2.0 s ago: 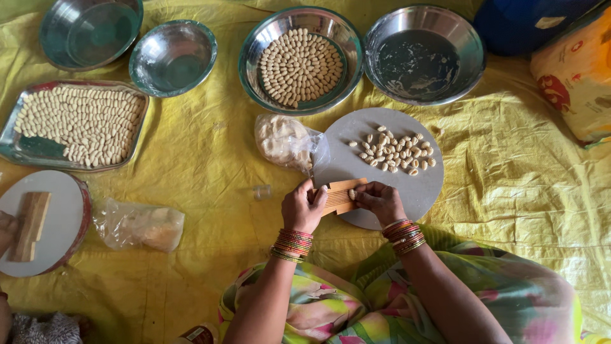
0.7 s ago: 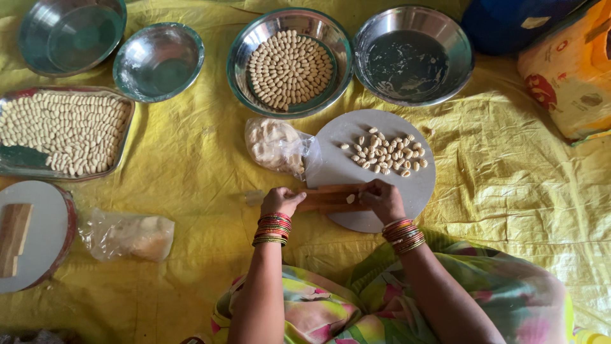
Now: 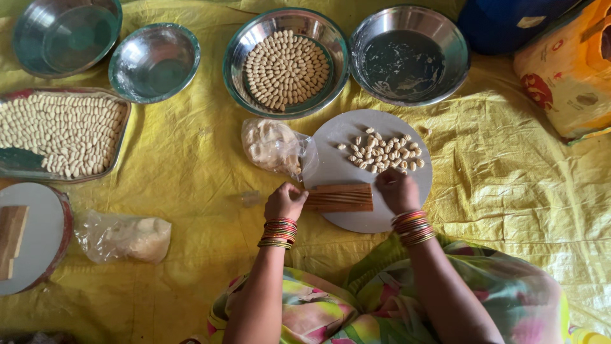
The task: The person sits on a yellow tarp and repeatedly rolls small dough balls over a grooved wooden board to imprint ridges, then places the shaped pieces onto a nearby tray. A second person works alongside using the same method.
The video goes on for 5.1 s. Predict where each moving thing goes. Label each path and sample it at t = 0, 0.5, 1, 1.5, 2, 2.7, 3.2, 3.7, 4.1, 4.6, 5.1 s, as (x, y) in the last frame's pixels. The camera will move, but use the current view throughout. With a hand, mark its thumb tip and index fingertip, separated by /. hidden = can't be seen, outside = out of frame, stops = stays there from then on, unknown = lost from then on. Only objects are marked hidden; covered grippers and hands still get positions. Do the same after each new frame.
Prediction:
grooved wooden board: (338, 197) (337, 198) (337, 198) (337, 198) (337, 198) (337, 198) (337, 198) (336, 198) (333, 191) (328, 188) (328, 192)
small dough piece: (365, 193) (402, 174) stops
small dough piece: hidden hidden hidden hidden hidden (358, 176) (357, 178) (359, 176) (357, 176) (346, 185) (335, 195)
lump of pale dough: hidden hidden hidden (327, 206) (320, 196) hidden hidden hidden hidden hidden hidden
left hand: (307, 192)/(296, 194) (320, 184)/(328, 180) (328, 189)/(340, 186) (334, 191)/(337, 181) (330, 197)/(328, 180) (295, 187)/(306, 182) (303, 199)/(287, 190) (312, 192)/(294, 201) (316, 182)/(315, 192) (317, 182)/(316, 187) (316, 183)/(315, 192)
right hand: (375, 181)/(378, 179) (320, 213)/(319, 199) (331, 206)/(326, 197) (338, 199)/(334, 195) (339, 197)/(337, 192) (368, 174)/(363, 173) (364, 174)/(360, 175) (362, 176)/(357, 178) (357, 178)/(354, 176) (334, 195)/(331, 190) (340, 194)/(338, 190)

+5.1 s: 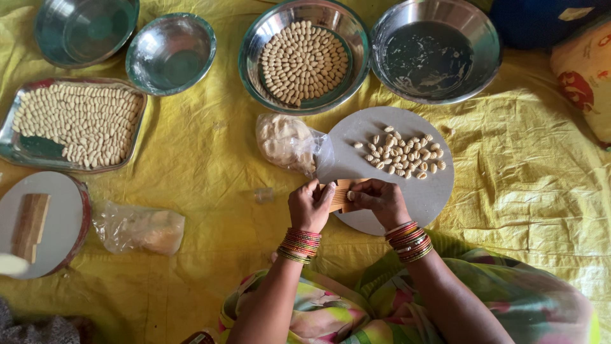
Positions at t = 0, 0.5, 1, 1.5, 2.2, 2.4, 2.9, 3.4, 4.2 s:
left hand: (332, 183)/(330, 192) (331, 183)/(327, 195) (328, 182)/(327, 190) (334, 183)/(328, 188) (317, 190)/(313, 181) (331, 195)/(334, 177) (346, 190)/(355, 193) (349, 190)/(346, 178) (315, 170)/(324, 177)
right hand: (355, 195)/(354, 191) (361, 195)/(360, 191) (367, 192)/(365, 187) (360, 195)/(366, 191) (417, 171)/(420, 164) (361, 198)/(359, 178) (353, 201)/(350, 194) (354, 197)/(351, 190) (387, 171)/(383, 172)

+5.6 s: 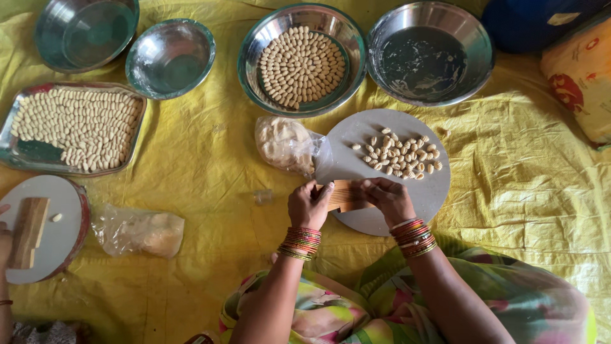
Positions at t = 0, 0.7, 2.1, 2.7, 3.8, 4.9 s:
grooved wooden board: (345, 194) (342, 193) (343, 194) (338, 199) (331, 202) (340, 203)
small dough piece: hidden hidden (355, 191) (355, 196) hidden (346, 174)
left hand: (332, 183)/(324, 193) (336, 185)/(326, 193) (330, 185)/(323, 188) (327, 190)/(311, 199) (313, 197)/(297, 193) (327, 179)/(345, 179)
right hand: (369, 185)/(364, 185) (347, 193)/(346, 189) (360, 191)/(361, 190) (358, 197)/(360, 192) (348, 205)/(353, 199) (331, 217)/(331, 193)

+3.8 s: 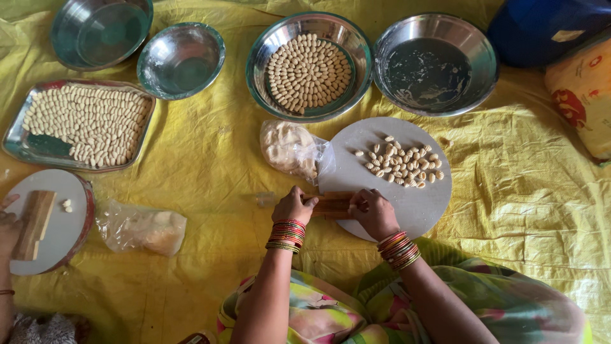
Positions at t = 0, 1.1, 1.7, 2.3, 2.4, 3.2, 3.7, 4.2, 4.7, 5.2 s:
left hand: (317, 199)/(301, 195) (331, 182)/(348, 182) (349, 196)/(351, 189) (350, 203)/(349, 181) (347, 205)/(345, 177) (319, 179)/(317, 185) (313, 188)/(311, 186) (343, 195)/(341, 202) (340, 200)/(336, 207) (325, 188)/(324, 192)
right hand: (351, 209)/(356, 202) (334, 220)/(335, 195) (349, 207)/(346, 201) (362, 194)/(359, 190) (373, 186)/(372, 180) (375, 185)/(376, 181) (373, 186)/(369, 181) (347, 206)/(343, 196) (345, 205)/(346, 196) (364, 190)/(365, 181)

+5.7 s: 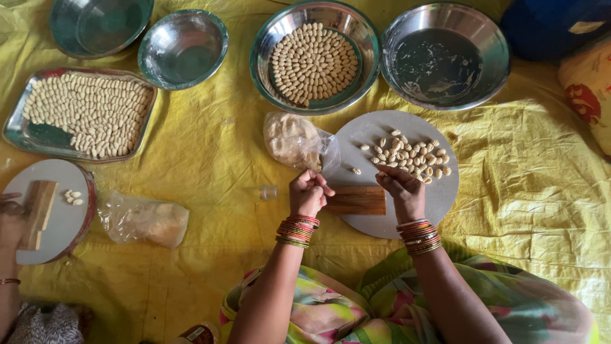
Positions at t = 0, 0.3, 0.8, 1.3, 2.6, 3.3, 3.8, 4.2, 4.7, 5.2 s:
small dough piece: (380, 173) (383, 172) (385, 172) (384, 173) hidden (358, 197) (363, 197) (366, 197) (368, 200) (390, 195)
left hand: (319, 188)/(322, 182) (313, 188)/(318, 184) (321, 186)/(327, 173) (308, 187)/(316, 186) (336, 180)/(330, 184) stops
right hand: (385, 177)/(383, 168) (384, 176)/(386, 170) (392, 171)/(387, 167) (390, 172)/(385, 167) (356, 196)/(354, 192) (364, 196)/(363, 193) (369, 196)/(367, 194) (374, 196)/(372, 195) (375, 189)/(373, 190) (372, 200)/(375, 196)

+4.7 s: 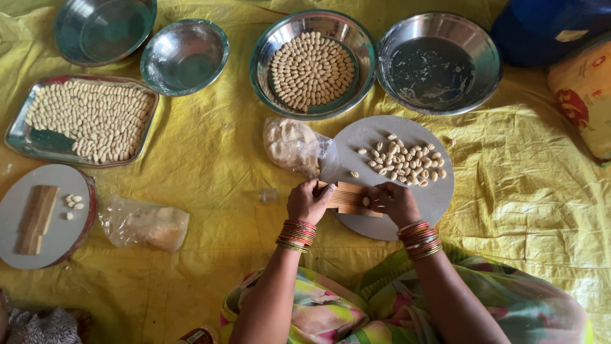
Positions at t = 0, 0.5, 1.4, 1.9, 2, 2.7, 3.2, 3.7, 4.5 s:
grooved wooden board: (345, 196) (342, 196) (356, 206) (356, 206) (356, 206) (356, 206) (356, 206) (356, 206) (352, 196)
small dough piece: (366, 202) (387, 196) (430, 185) stops
left hand: (333, 185)/(326, 191) (331, 185)/(321, 188) (328, 192)/(336, 185) (346, 190)/(361, 195) (348, 191)/(358, 178) (336, 193)/(329, 166) (326, 168)/(322, 187) (325, 191)/(311, 184) (340, 186)/(328, 197)
right hand: (372, 191)/(370, 193) (369, 202)/(372, 198) (360, 195)/(362, 181) (350, 206)/(348, 195) (349, 207)/(349, 196) (376, 181)/(380, 172) (384, 177)/(381, 177) (392, 170)/(382, 174) (381, 187)/(377, 179)

